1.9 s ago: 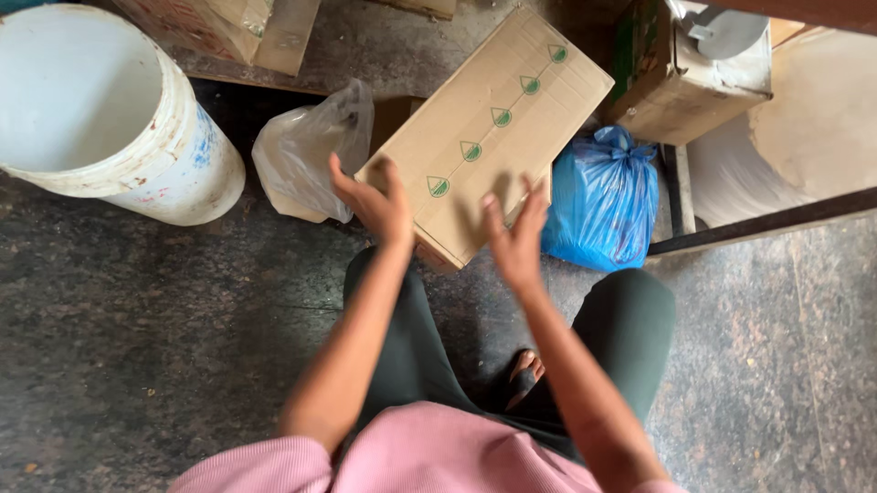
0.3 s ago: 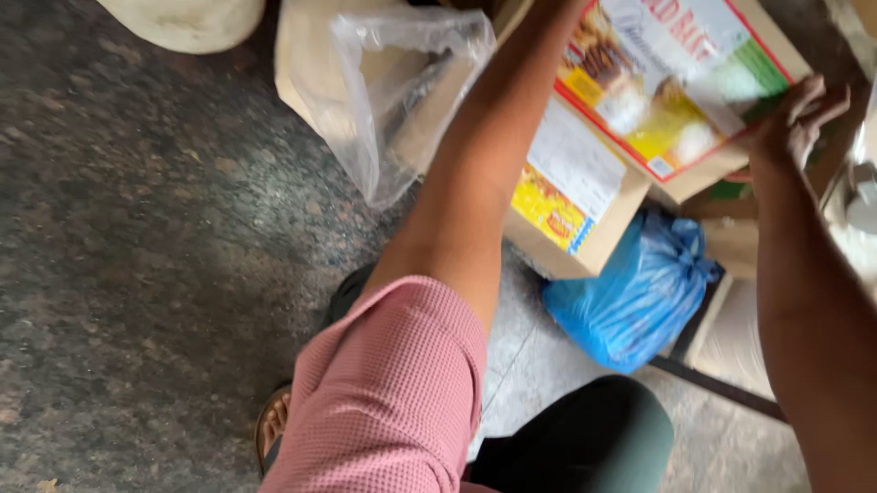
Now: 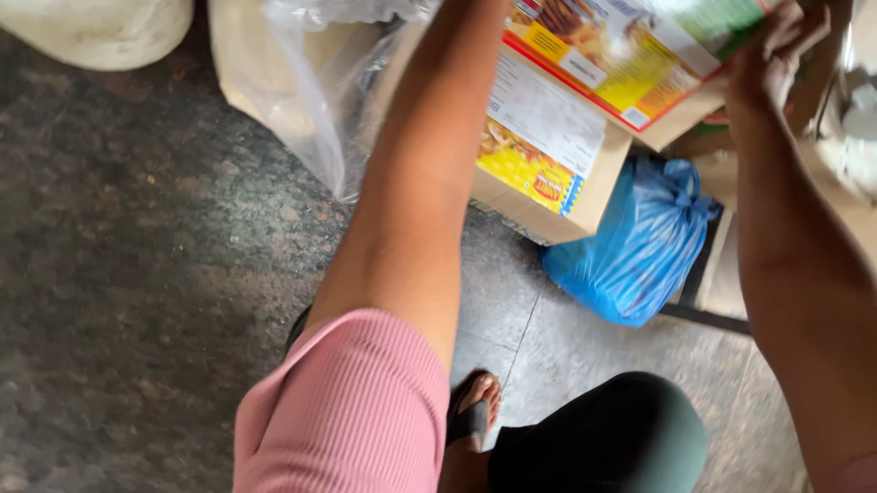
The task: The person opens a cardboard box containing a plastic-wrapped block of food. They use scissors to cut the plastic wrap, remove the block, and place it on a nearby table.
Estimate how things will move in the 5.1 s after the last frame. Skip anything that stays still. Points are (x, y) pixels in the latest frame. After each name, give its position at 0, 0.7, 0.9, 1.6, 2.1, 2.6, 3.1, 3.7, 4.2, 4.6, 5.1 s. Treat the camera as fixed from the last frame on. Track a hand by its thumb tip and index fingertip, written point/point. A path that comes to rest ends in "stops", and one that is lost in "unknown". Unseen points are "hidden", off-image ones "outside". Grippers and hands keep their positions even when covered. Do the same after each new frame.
Gold Bake cardboard box: (637, 48) (646, 66) (693, 57) (753, 51) (712, 47) (678, 58) (750, 25) (701, 56) (763, 29) (689, 59) (713, 78)
Bunge cardboard box with yellow label: (521, 151) (521, 151) (538, 133) (544, 128) (535, 130) (517, 143) (525, 131) (525, 146) (515, 146) (505, 154) (504, 149)
right hand: (785, 37)/(819, 35) (776, 76)/outside (813, 52)/outside (657, 121)/(761, 21) (870, 1)/outside (780, 78)/(861, 83) outside (798, 68)/outside (811, 16)/outside (719, 97)/(839, 68) (670, 115)/(776, 67)

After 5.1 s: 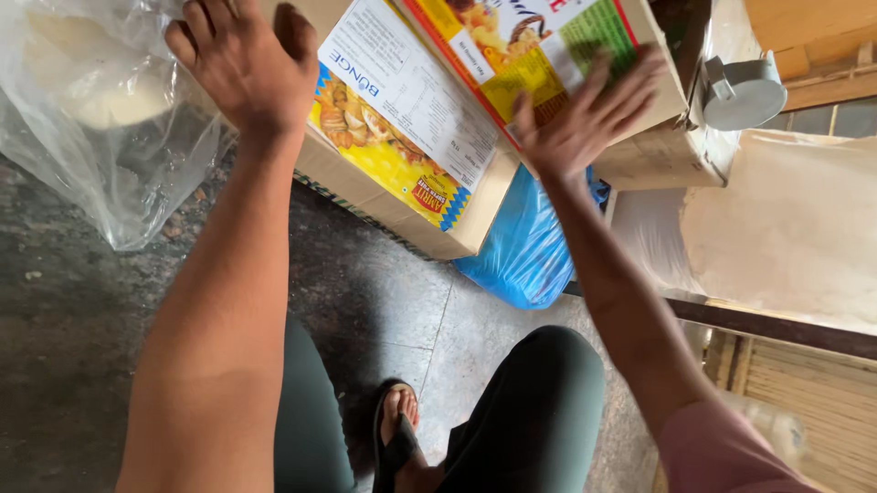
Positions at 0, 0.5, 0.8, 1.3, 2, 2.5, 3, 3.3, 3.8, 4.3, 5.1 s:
Gold Bake cardboard box: (548, 58) (617, 52) (591, 48) (562, 26) outside (557, 29) (576, 107) stops
Bunge cardboard box with yellow label: (377, 123) (406, 106) (408, 110) (401, 120) (375, 125) (389, 114) (408, 129) (407, 131) (417, 127) (405, 141) (381, 236)
clear plastic bag with beige contents: (103, 103) (103, 103) (103, 103) (103, 103) (103, 103) (103, 103) (103, 103) (103, 103) (123, 49) (101, 83) (42, 174)
left hand: (287, 15)/outside (304, 37)/outside (307, 32)/outside (291, 26)/(260, 3) (296, 31)/(253, 4) (292, 24)/outside (295, 5)/outside (173, 42)/(70, 42) (160, 158)/(98, 185) unknown
right hand: (522, 95)/(597, 54) (519, 140)/(557, 93) (547, 142)/(558, 113) (531, 119)/(533, 86) (385, 7)/outside (589, 119)/(622, 82) (484, 109)/(507, 99) (496, 107)/(512, 107) (509, 121)/(522, 123) (493, 125)/(509, 128) (459, 205)/(481, 209)

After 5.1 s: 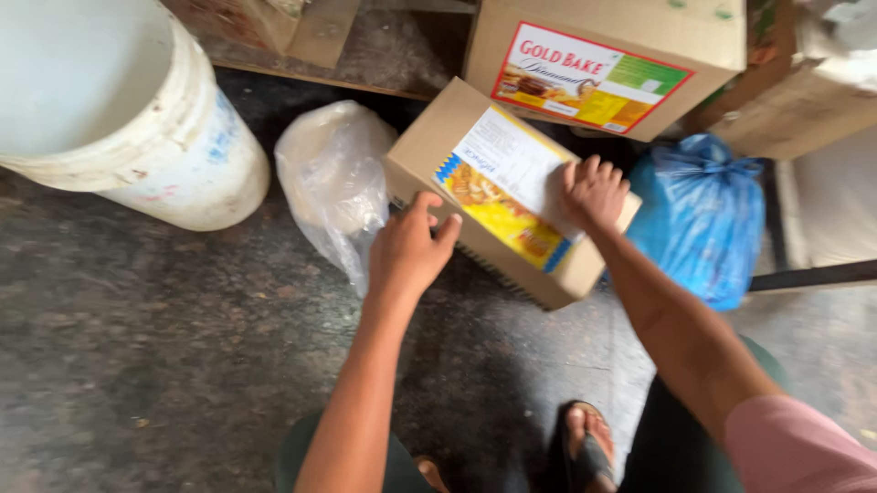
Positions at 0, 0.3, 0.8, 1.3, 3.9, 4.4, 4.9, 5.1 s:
Bunge cardboard box with yellow label: (510, 192) (493, 237) (541, 204) (544, 213) (527, 193) (512, 188) (511, 187) (506, 184)
left hand: (457, 215)/(437, 199) (458, 194)/(431, 192) (449, 207)/(436, 224) (457, 189)/(439, 212) (492, 150)/(459, 124) (506, 236)/(471, 197) (476, 247)/(441, 191) (468, 249)/(449, 201)
right hand: (568, 166)/(590, 166) (544, 280)/(574, 279) (589, 246)/(611, 252) (595, 244)/(608, 249) (505, 237)/(523, 188) (501, 258)/(505, 183) stops

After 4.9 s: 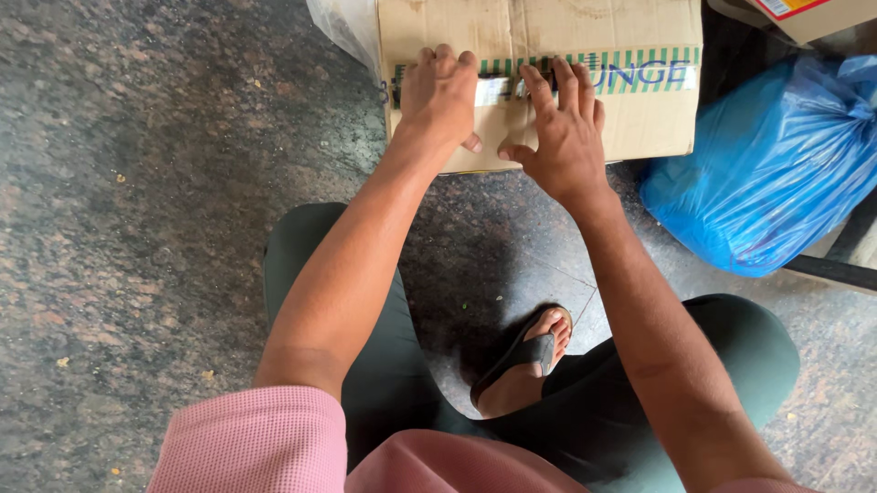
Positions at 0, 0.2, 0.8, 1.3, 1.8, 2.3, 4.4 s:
Bunge cardboard box with yellow label: (539, 82) (534, 77) (525, 77) (533, 116) (540, 110) (533, 101) (523, 105)
left hand: (481, 148)/(458, 71) (473, 149)/(465, 87) (481, 139)/(474, 112) (520, 218)/(525, 167) (492, 87)/(470, 5) (454, 53)/(464, 5) (486, 6)/outside
right hand: (503, 161)/(527, 65) (504, 161)/(523, 70) (509, 156)/(546, 97) (534, 233)/(540, 226) (610, 141)/(655, 99) (631, 73)/(707, 23) (598, 154)/(653, 89)

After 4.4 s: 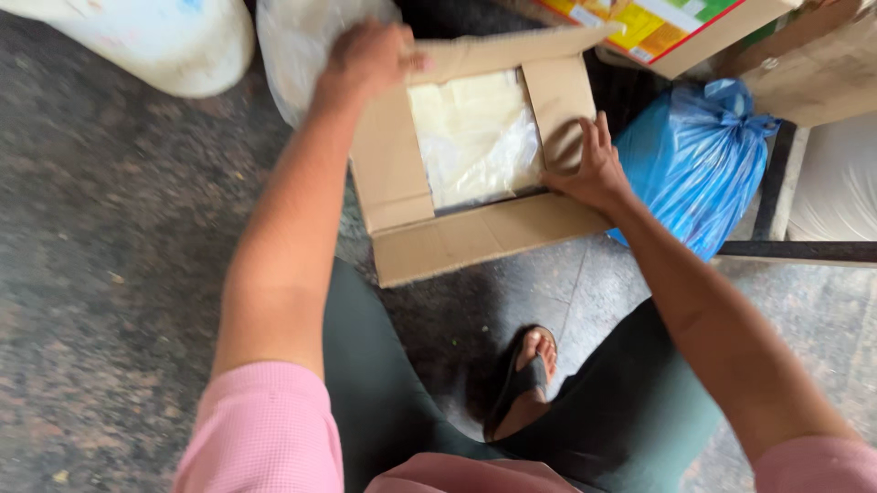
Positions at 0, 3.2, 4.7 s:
Bunge cardboard box with yellow label: (476, 144) (438, 176) (433, 165)
right hand: (546, 181)/(583, 124) (536, 170)/(564, 185) (527, 160)/(562, 173)

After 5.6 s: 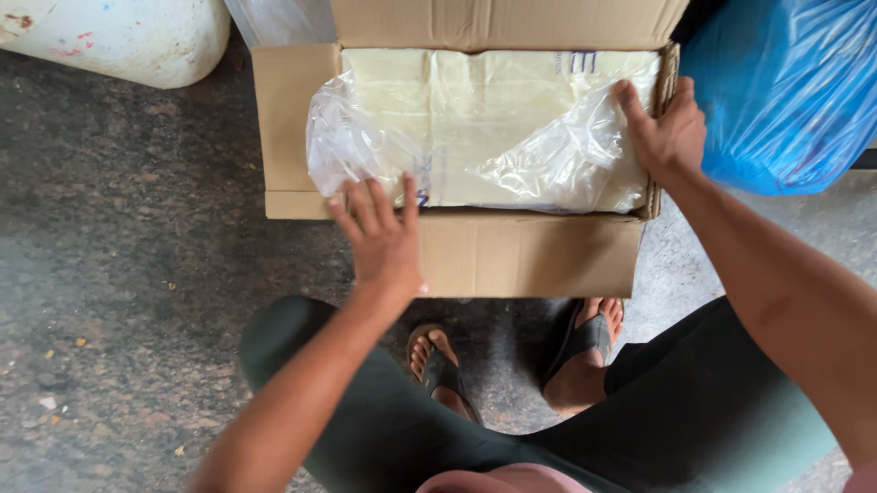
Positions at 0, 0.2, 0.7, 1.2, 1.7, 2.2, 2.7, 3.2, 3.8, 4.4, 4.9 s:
Bunge cardboard box with yellow label: (480, 144) (490, 143) (495, 148) (474, 167) stops
plastic-wrapped pale food block: (493, 130) (493, 130) (513, 151) (496, 142) (482, 137) (495, 133) (458, 159) (410, 205) (398, 221) (402, 219) (404, 230)
left hand: (415, 274)/(398, 178) (411, 235)/(421, 175) (454, 254)/(435, 183) (422, 77)/(419, 72) (414, 50)/(415, 45) (373, 83)/(345, 59) (293, 35)/(279, 28) (292, 47)/(280, 48) (285, 78)/(281, 67) (298, 121)/(295, 102) (299, 117)/(268, 109)
right hand: (615, 87)/(660, 94) (635, 77)/(687, 93) (665, 73)/(679, 100) (670, 87)/(676, 95) (645, 90)/(672, 87) (669, 22)/outside (557, 113)/(563, 88) (567, 115)/(585, 80) (572, 102)/(609, 106) (504, 111)/(518, 82) (364, 124)/(374, 107)

